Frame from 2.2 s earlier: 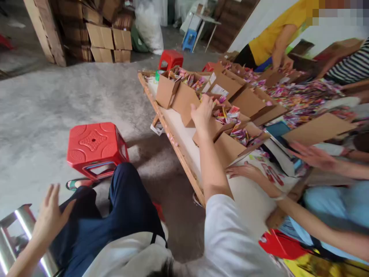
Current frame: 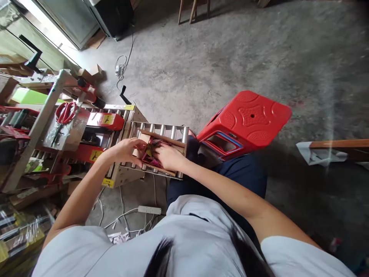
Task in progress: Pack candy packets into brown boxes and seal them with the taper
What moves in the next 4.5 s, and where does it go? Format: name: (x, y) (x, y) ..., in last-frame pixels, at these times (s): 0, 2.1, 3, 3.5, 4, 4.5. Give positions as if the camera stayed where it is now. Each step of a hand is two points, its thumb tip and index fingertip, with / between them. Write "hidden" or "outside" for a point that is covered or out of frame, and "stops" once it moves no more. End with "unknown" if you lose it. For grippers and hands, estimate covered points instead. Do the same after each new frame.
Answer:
brown cardboard box of candy packets: hidden hidden hidden (103, 218) (121, 228) (148, 250)

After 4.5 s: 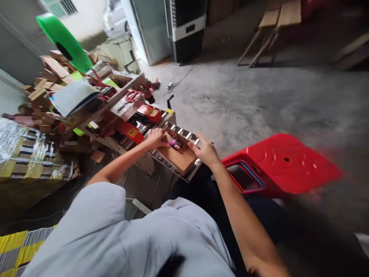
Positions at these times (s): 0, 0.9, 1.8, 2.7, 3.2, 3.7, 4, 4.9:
brown cardboard box of candy packets: hidden hidden hidden hidden outside (194, 151) (174, 151) (177, 149)
left hand: (169, 147)/(166, 135) (178, 152)/(178, 155) unknown
right hand: (187, 144)/(192, 134) (179, 162)/(183, 147) (224, 167)/(220, 165) unknown

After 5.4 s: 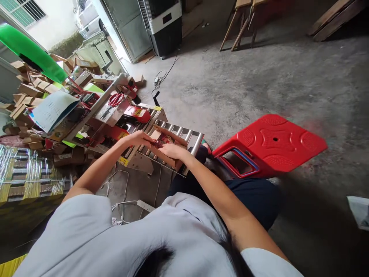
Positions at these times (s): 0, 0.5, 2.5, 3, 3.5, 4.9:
brown cardboard box of candy packets: hidden hidden hidden (337, 174) (164, 140) (167, 143)
left hand: (152, 145)/(155, 142) (156, 144)/(151, 128) (286, 193)/(282, 178) unknown
right hand: (158, 148)/(159, 153) (164, 155)/(166, 138) unknown

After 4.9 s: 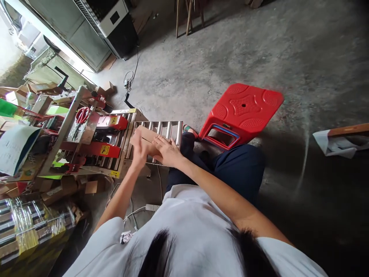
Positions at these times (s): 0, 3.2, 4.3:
left hand: (151, 145)/(142, 130) (131, 133)/(135, 133) (144, 131)/(144, 128)
right hand: (156, 155)/(152, 144) (147, 149)/(150, 151) (157, 150)/(146, 149)

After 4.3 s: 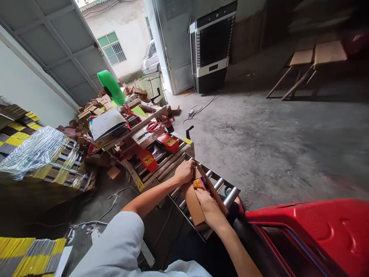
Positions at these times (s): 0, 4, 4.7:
left hand: (193, 167)/(194, 164) (175, 159)/(182, 159) (186, 168)/(187, 172)
right hand: (198, 199)/(186, 189) (208, 212)/(206, 217) (183, 186)/(181, 176)

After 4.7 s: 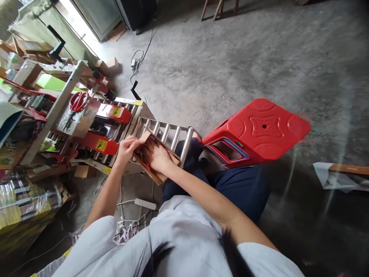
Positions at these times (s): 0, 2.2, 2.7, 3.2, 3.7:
brown cardboard box of candy packets: hidden hidden outside (159, 151) (164, 154)

